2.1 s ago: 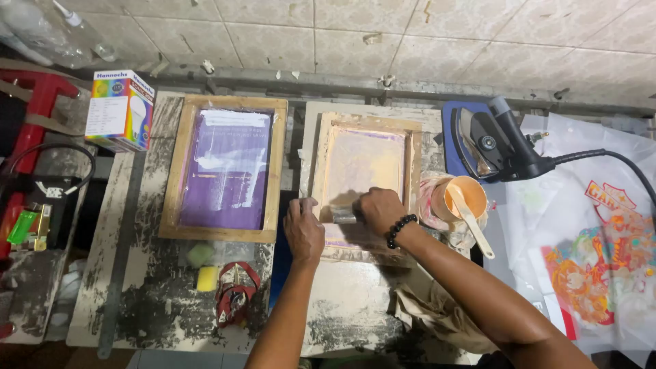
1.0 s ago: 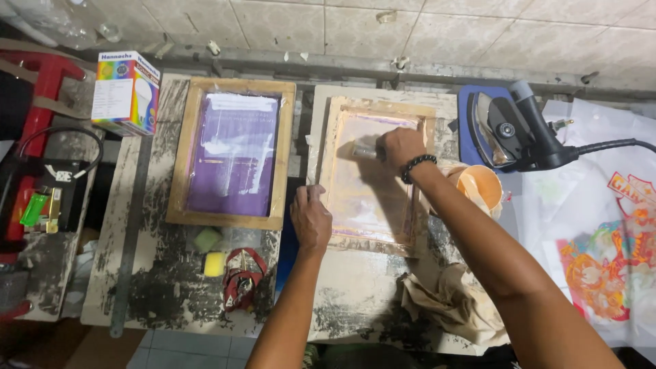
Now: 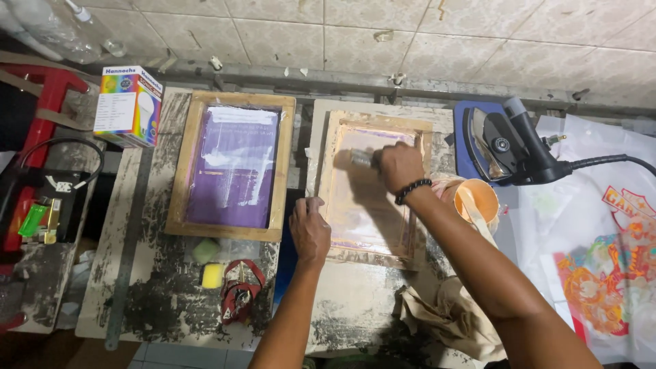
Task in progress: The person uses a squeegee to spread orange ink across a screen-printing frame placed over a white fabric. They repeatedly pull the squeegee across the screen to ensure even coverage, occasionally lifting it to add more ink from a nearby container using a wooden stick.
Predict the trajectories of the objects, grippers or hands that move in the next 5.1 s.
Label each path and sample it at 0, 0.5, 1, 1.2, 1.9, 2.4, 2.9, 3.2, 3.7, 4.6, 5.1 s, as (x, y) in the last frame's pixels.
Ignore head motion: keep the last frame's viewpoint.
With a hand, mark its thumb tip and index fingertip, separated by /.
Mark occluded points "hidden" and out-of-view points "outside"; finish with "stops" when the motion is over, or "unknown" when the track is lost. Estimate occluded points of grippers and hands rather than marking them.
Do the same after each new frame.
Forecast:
dark-handled squeegee: (376, 161) (364, 192) (371, 180) (370, 187) (368, 210) (370, 190) (373, 160) (368, 211) (369, 194) (372, 199) (371, 187)
right hand: (381, 166)/(384, 168) (374, 196)/(374, 196) (370, 197)/(367, 192) (382, 195)/(380, 193) (375, 222)/(377, 219) (372, 203)/(373, 203) (380, 159)/(380, 164) (376, 220)/(379, 215) (372, 205)/(369, 204) (381, 204)/(383, 204) (378, 191)/(376, 194)

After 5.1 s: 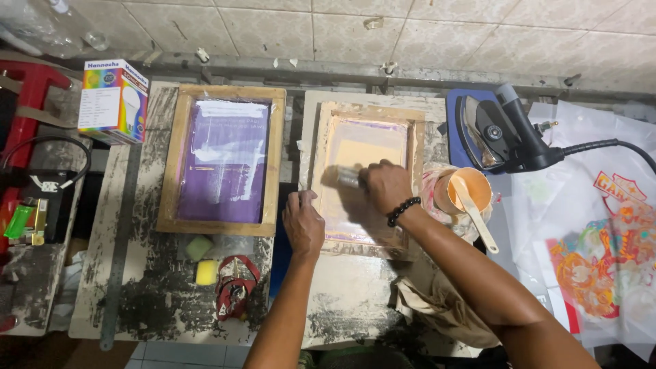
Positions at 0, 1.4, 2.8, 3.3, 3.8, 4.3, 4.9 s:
dark-handled squeegee: (365, 179) (359, 190) (360, 184) (362, 146) (364, 180) (367, 176) (354, 176)
right hand: (372, 183)/(370, 186) (363, 200)/(365, 201) (363, 189)/(366, 194) (367, 146)/(367, 152) (371, 190)/(374, 186) (373, 184)/(371, 183) (356, 179)/(357, 182)

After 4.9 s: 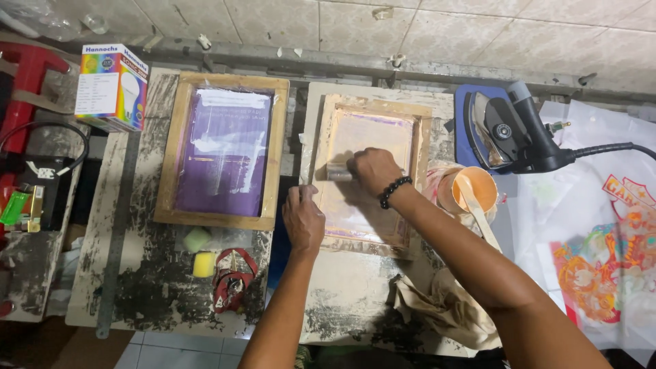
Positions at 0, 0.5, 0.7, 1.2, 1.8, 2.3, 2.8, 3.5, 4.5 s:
dark-handled squeegee: (356, 172) (369, 189) (376, 141) (371, 159) (358, 203) (361, 187) (349, 191) (381, 193) (381, 135)
right hand: (358, 175)/(359, 178) (377, 192)/(380, 193) (384, 145)/(386, 150) (380, 157)/(380, 163) (365, 213)/(366, 212) (356, 190)/(363, 186) (337, 191)/(348, 192) (375, 194)/(392, 192) (385, 148)/(392, 143)

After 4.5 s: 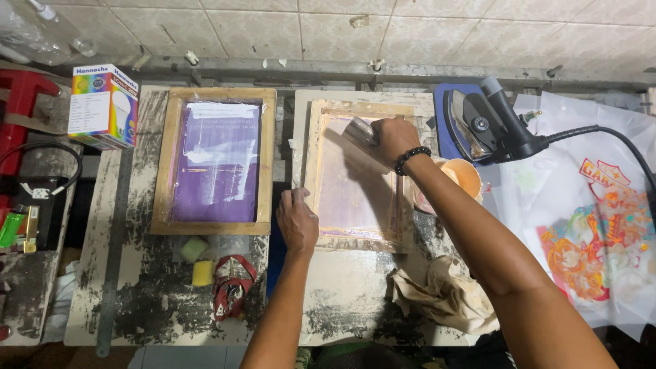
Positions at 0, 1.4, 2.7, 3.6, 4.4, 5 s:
dark-handled squeegee: (367, 134) (380, 170) (352, 175) (368, 189) (363, 184) (359, 179)
flat wooden stick: (452, 176) (452, 176) (459, 194) (457, 167) (452, 184) (446, 210)
left hand: (301, 201)/(307, 195) (378, 219)/(368, 186) (342, 177)/(327, 164) (352, 182)/(336, 172) (339, 173)/(338, 165) (335, 170)/(329, 165)
right hand: (372, 147)/(378, 141) (372, 184)/(383, 188) (457, 214)/(469, 203) (482, 176)/(476, 174) (474, 191)/(466, 186) (472, 223)/(461, 218)

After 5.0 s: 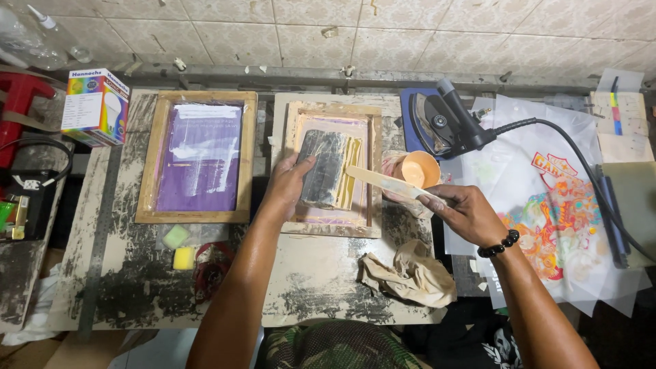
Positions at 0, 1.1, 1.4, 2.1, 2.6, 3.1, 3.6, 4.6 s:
dark-handled squeegee: (329, 169) (329, 164) (326, 160) (311, 147) (319, 171) (318, 172) (318, 171) (304, 162)
flat wooden stick: (396, 186) (403, 148) (398, 159) (406, 208) (420, 165) (401, 151) (398, 156) (396, 210)
left hand: (306, 159)/(303, 157) (309, 156)/(308, 151) (308, 152)/(306, 145) (300, 148)/(294, 139) (320, 168)/(317, 171) (320, 170)/(317, 174) (322, 170)/(318, 173) (307, 162)/(303, 165)
right hand: (424, 200)/(415, 197) (430, 161)/(427, 158) (423, 170)/(418, 167) (437, 221)/(428, 219) (447, 185)/(439, 186) (427, 165)/(420, 165) (424, 169)/(416, 168) (426, 217)/(416, 219)

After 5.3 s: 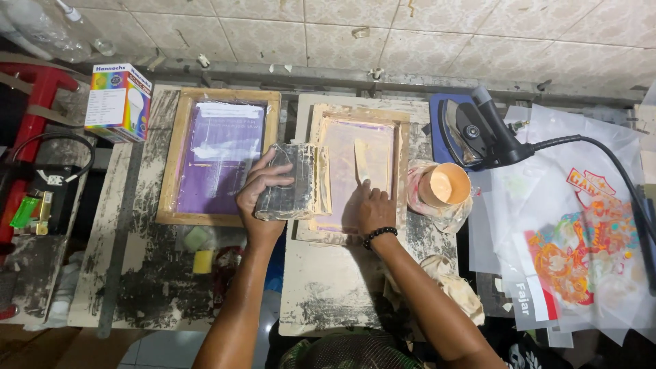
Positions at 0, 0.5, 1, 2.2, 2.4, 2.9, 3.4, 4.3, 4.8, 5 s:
dark-handled squeegee: (293, 181) (298, 175) (333, 182) (334, 186) (334, 185) (334, 188) (329, 187) (302, 183) (307, 180) (315, 181)
flat wooden stick: (363, 171) (387, 192) (418, 167) (414, 191) (415, 199) (412, 219) (408, 250) (379, 174) (408, 205) (468, 201)
left hand: (296, 184)/(296, 183) (299, 177)/(299, 177) (339, 186)/(333, 184) (339, 188)/(335, 186) (339, 188)/(334, 185) (342, 191)/(334, 188) (338, 185)/(330, 187) (309, 185)/(302, 185) (313, 179)/(306, 181) (323, 183)/(315, 177)
right hand: (366, 207)/(367, 181) (383, 223)/(376, 210) (448, 184)/(441, 166) (450, 212)/(440, 195) (453, 220)/(439, 201) (452, 240)/(437, 220) (446, 266)/(428, 248) (377, 211)/(381, 186) (429, 239)/(422, 222) (488, 233)/(483, 215)

